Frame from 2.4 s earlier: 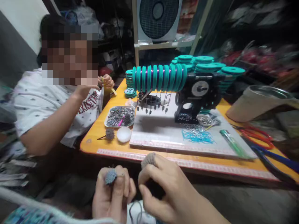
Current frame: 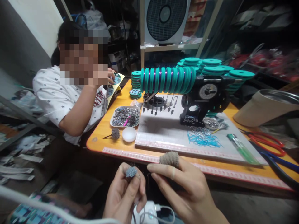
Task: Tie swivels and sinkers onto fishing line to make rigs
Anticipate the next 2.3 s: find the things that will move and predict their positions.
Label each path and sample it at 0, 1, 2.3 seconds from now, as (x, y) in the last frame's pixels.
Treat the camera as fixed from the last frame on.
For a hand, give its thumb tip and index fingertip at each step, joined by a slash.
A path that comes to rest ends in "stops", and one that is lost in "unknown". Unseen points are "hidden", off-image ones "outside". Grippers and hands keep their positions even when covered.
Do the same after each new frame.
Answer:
small blue-gray stopper bunch: (131, 172) (133, 188) (135, 182)
thin fishing line: (148, 173) (149, 179) (146, 182)
left hand: (140, 173)/(133, 183) (136, 184)/(138, 197) (150, 177)/(141, 183)
right hand: (158, 173)/(149, 171) (158, 175)/(149, 174) (150, 184)/(145, 178)

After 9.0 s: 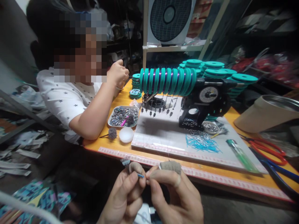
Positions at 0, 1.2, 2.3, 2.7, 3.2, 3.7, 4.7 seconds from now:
small blue-gray stopper bunch: (126, 162) (126, 172) (117, 180) (124, 166) (140, 169) (142, 172) (129, 175)
small blue tube piece: (141, 176) (149, 188) hidden hidden hidden hidden hidden
thin fishing line: (147, 178) hidden hidden (146, 169) (146, 172) (147, 175) (148, 181)
left hand: (138, 171)/(139, 180) (147, 183)/(144, 185) (145, 181)/(139, 190) (131, 168)/(136, 179) (147, 171)/(149, 177) (146, 174)/(148, 179) (137, 173)/(139, 183)
right hand: (153, 180)/(149, 183) (155, 194)/(152, 182) (169, 187)/(153, 164) (155, 178)/(150, 179) (153, 172)/(147, 170) (153, 174)/(148, 173) (158, 186)/(152, 183)

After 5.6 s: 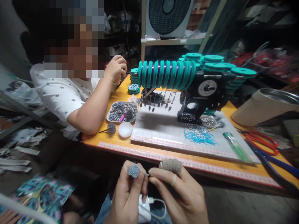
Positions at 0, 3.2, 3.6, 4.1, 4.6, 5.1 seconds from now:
small blue-gray stopper bunch: (134, 171) (112, 101) (124, 139) (133, 161) (127, 166) (120, 172)
large dark gray bead bunch: (129, 115) hidden (134, 140) (144, 159) (135, 162) (133, 170)
thin fishing line: (148, 175) hidden hidden hidden (163, 161) (157, 168)
left hand: (140, 169)/(139, 183) (119, 104)/(113, 107) (141, 140)/(137, 151) (159, 162)/(155, 173) (156, 160)/(148, 162) (150, 166)/(144, 167)
right hand: (156, 178)/(150, 174) (160, 152)/(158, 158) (165, 151)/(162, 154) (164, 155)/(162, 151) (167, 165)/(166, 163) (166, 173)/(163, 169)

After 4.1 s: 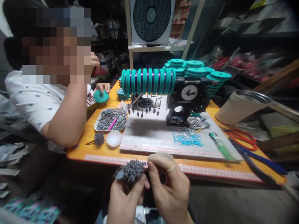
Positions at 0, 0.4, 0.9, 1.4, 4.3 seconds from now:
small blue-gray stopper bunch: (120, 175) (114, 181) (106, 189) (108, 194) (104, 148)
large dark gray bead bunch: (133, 170) (122, 176) (121, 185) (122, 198) (121, 121)
thin fishing line: hidden (150, 172) (146, 180) (142, 181) hidden
left hand: (147, 173)/(145, 185) (143, 171)/(137, 173) (138, 177)/(134, 179) (146, 182)/(140, 184) (119, 153)/(123, 154)
right hand: (151, 165)/(148, 161) (154, 175)/(153, 174) (154, 185)/(149, 181) (155, 188)/(145, 176) (140, 183)/(130, 186)

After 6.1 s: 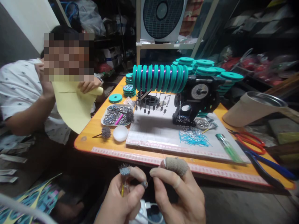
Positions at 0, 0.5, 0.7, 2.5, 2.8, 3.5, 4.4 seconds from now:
small blue-gray stopper bunch: (124, 170) (119, 176) (120, 175) (88, 136) (86, 139) (119, 180) (106, 177)
dark gray bunch with stem: (106, 133) (106, 133) (106, 133) (106, 133) (100, 136) (132, 174) (116, 176)
slim gray sinker: (145, 184) (141, 178) (142, 180) (163, 139) stops
thin fishing line: (152, 176) hidden hidden hidden hidden hidden (142, 176)
left hand: (147, 183)/(140, 182) (141, 179)/(137, 180) (142, 182)/(139, 182) (100, 138)/(100, 137) (98, 140)/(96, 144) (143, 177)/(136, 172) (137, 172)/(130, 176)
right hand: (159, 175)/(152, 174) (158, 184)/(146, 173) (156, 186)/(146, 172) unknown

